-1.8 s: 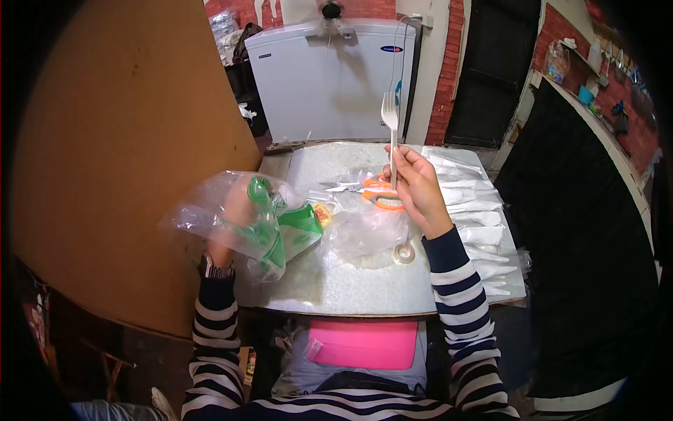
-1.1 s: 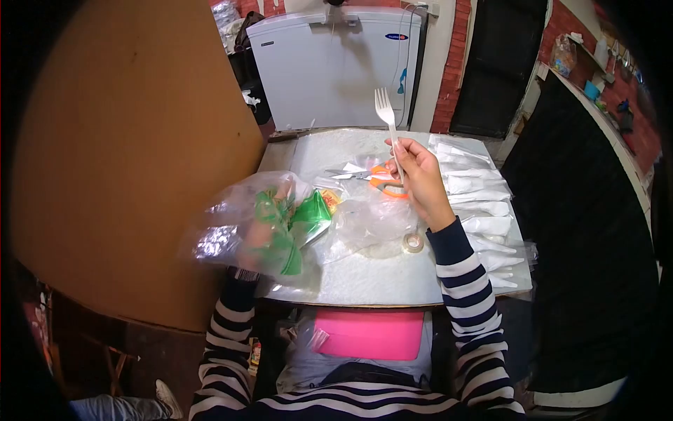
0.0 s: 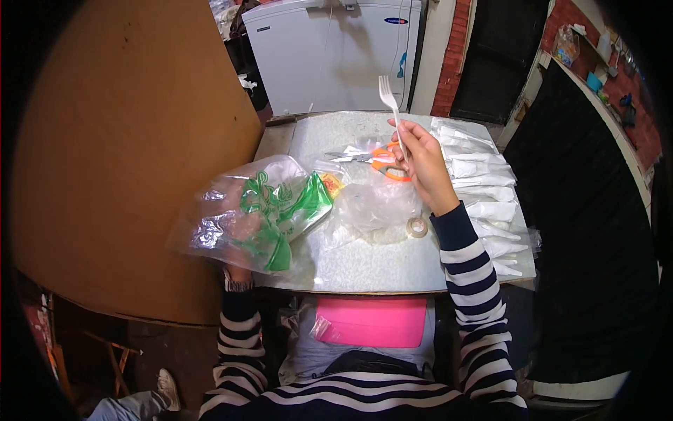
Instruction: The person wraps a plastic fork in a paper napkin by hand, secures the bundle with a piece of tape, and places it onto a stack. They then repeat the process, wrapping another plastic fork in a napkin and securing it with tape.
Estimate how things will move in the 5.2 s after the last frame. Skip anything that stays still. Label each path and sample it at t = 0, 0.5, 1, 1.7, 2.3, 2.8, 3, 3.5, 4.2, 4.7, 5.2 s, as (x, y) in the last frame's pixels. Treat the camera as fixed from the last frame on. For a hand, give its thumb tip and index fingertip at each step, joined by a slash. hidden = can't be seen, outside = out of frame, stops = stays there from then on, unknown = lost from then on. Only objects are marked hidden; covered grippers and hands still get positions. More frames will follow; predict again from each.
white plastic fork: (396, 116) (401, 119) (297, 241) (288, 231) (424, 113) (411, 141) (421, 138) (452, 126) (381, 202) (404, 138) (397, 139)
green-printed plastic napkin bag: (256, 213) (255, 226) (257, 198) (251, 202) (245, 193) stops
white paper napkin: hidden hidden hidden (201, 253) (308, 157) (367, 161) (365, 165) (405, 143) (397, 238) (377, 173) (370, 166)
white paper napkin: hidden hidden hidden hidden hidden hidden hidden (342, 153) (344, 158) (330, 172) (327, 200)
clear plastic bag of forks: (373, 206) (373, 206) (373, 206) (373, 206) (373, 206) (373, 206) (373, 206) (373, 206) (373, 206) (365, 158) (367, 148)
left hand: (254, 219)/(251, 207) (254, 236)/(245, 220) (266, 192)/(261, 173) (193, 258)/(196, 251) (284, 130)/(284, 120) (359, 135)/(340, 127) (362, 148)/(347, 129) (331, 146)/(333, 138) (334, 165)/(336, 150) (329, 175)/(334, 165) (342, 172)/(331, 157)
right hand: (400, 126)/(388, 124) (386, 132)/(387, 131) (291, 228)/(289, 210) (301, 226)/(288, 215) (386, 104)/(358, 106) (373, 142)/(377, 143) (388, 132)/(388, 141) (417, 122)/(412, 120) (380, 211)/(375, 202) (390, 142)/(393, 138) (382, 141)/(389, 139)

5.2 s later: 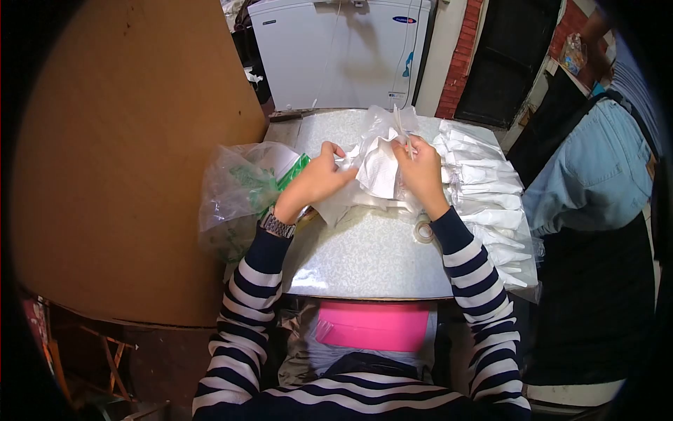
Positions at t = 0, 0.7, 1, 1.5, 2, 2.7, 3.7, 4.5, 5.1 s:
white plastic fork: (408, 142) (422, 141) (418, 144) (433, 166) (341, 267) (353, 233) (457, 132) (424, 143) (398, 158)
white paper napkin: (380, 168) (394, 174) (400, 180) (433, 220) (371, 293) (381, 264) (419, 169) (415, 196) (387, 208)
white paper napkin: (334, 202) (325, 236) (321, 251) (313, 277) (310, 270) (317, 245) (430, 117) hidden hidden
clear plastic bag of forks: (383, 153) (376, 166) (373, 188) (369, 203) (385, 196) (377, 173) (379, 189) (341, 130) (367, 160)
left hand: (352, 174)/(340, 158) (361, 170)/(358, 163) (374, 160)/(355, 167) (380, 209)/(373, 180) (371, 201)/(366, 176) (371, 201)/(363, 171) (364, 209)/(379, 184) (338, 139)/(315, 123) (365, 168)/(350, 153)
right hand: (393, 143)/(399, 142) (399, 142)/(401, 151) (396, 145)/(400, 153) (406, 183)/(411, 185) (338, 277)/(331, 268) (351, 244)/(349, 236) (425, 128)/(421, 125) (401, 165)/(404, 168) (389, 175)/(382, 176)

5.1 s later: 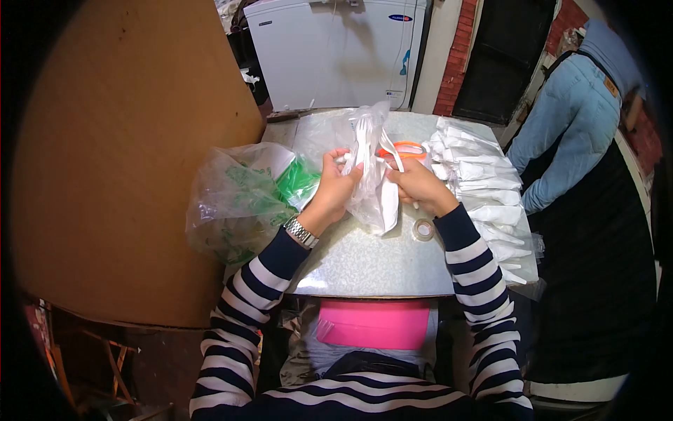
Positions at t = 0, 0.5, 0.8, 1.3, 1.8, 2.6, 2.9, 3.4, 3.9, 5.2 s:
white plastic fork: (395, 156) (392, 168) (427, 152) (438, 136) (403, 158) (446, 134) (410, 162) (389, 169) (403, 154) (399, 156)
white paper napkin: (385, 206) (374, 214) (412, 196) (422, 196) (391, 206) (424, 185) (413, 224) (382, 222) (385, 206) (374, 197)
clear plastic bag of forks: (364, 158) (362, 159) (370, 171) (364, 193) (352, 203) (372, 191) (368, 177) (360, 152) stops
left hand: (362, 166)/(347, 151) (357, 164)/(342, 150) (362, 175)/(355, 154) (352, 172)/(355, 163) (348, 173)/(346, 167) (349, 219)/(356, 195) (353, 190)/(361, 181) (373, 186)/(365, 177) (374, 174)/(373, 169) (374, 167)/(369, 165)
right hand: (387, 173)/(379, 174) (377, 189)/(385, 173) (413, 168)/(420, 163) (416, 155)/(416, 156) (386, 175)/(388, 172) (427, 149)/(432, 153) (399, 186)/(403, 186) (380, 186)/(384, 189) (389, 171)/(390, 173) (377, 176)/(382, 175)

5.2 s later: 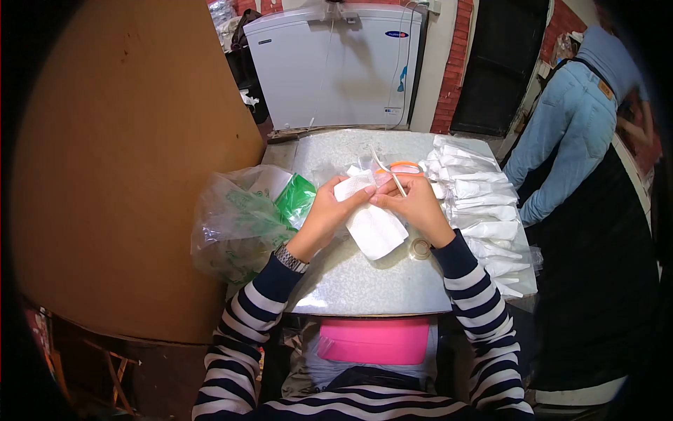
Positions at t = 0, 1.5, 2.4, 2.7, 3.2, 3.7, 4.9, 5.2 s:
white plastic fork: (394, 178) (421, 171) (397, 237) (397, 236) (392, 270) (385, 277) (377, 276) (372, 276)
white paper napkin: (371, 219) (377, 209) (382, 292) (381, 292) (369, 296) stops
left hand: (371, 189)/(366, 187) (357, 193)/(352, 196) (371, 285)/(374, 275) (375, 286)/(384, 270) (369, 286)/(372, 253) (371, 296)/(373, 254) (358, 262)/(373, 248) (356, 272)/(367, 262)
right hand: (374, 199)/(378, 197) (403, 189)/(404, 187) (391, 247)/(397, 238) (395, 247)/(400, 235) (400, 280)/(392, 259) (394, 278)/(390, 271) (398, 290)/(377, 277) (400, 294)/(380, 278)

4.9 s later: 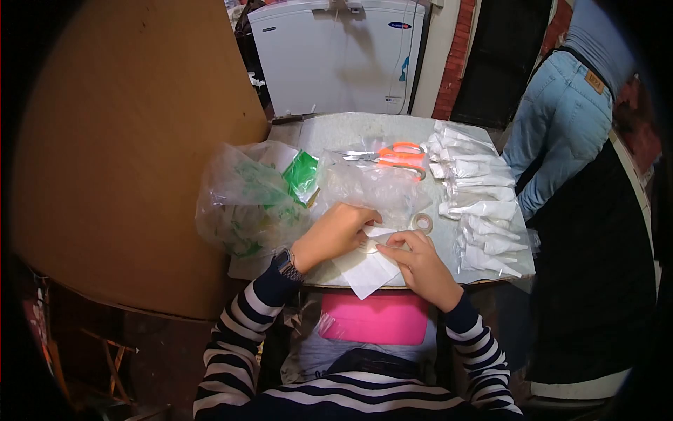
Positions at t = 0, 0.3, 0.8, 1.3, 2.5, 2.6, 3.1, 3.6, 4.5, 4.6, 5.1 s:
white paper napkin: (368, 264) (369, 267) (365, 268) (365, 267) (371, 269) (372, 269) (381, 257) (380, 245) (379, 256) (382, 253) hidden
left hand: (362, 234)/(377, 220) (360, 243)/(371, 233) (344, 244)/(326, 241) (337, 237)/(338, 230) (344, 258)/(350, 249) (345, 259)/(351, 249) (353, 249)/(360, 239) (357, 239)/(362, 232) (360, 254)/(366, 235) (359, 250)/(367, 232) (359, 246)/(364, 226)
right hand: (401, 262)/(381, 248) (403, 266)/(384, 249) (391, 263)/(377, 248) (398, 265)/(381, 248) (405, 261)/(392, 250) (406, 262)/(393, 249) (396, 254)/(397, 244) (394, 250)/(399, 244) (391, 249)/(381, 228) (392, 247)/(383, 229) (398, 243)/(404, 231)

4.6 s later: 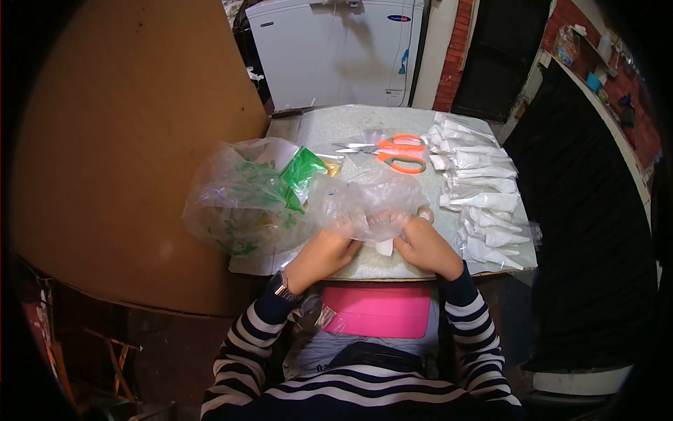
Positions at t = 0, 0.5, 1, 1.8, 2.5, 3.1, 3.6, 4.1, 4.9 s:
white paper napkin: (383, 245) hidden hidden hidden (392, 234) (393, 233) (393, 234) (392, 233) (390, 229)
clear plastic bag of forks: (366, 205) (366, 205) (366, 205) (362, 217) (356, 141) (341, 160) (341, 160) (348, 173) (363, 160)
orange-handled scissors: (380, 151) (380, 151) (380, 151) (380, 151) (380, 151) (384, 147) (388, 102) (361, 170) (369, 154)
left hand: (359, 242)/(366, 224) (359, 238)/(364, 218) (367, 242)/(363, 208) (365, 265)/(372, 249) (385, 257)/(382, 232) (386, 254)/(382, 233) (386, 254)/(382, 232) (385, 254)/(381, 234) (379, 248)/(378, 232)
right hand: (392, 240)/(383, 221) (399, 235)/(404, 223) (405, 233)/(403, 225) (396, 223)/(388, 206) (376, 158)/(372, 143) (387, 161)/(383, 139) (396, 128)/(385, 99) (379, 179)/(357, 163) (419, 204)/(416, 193)

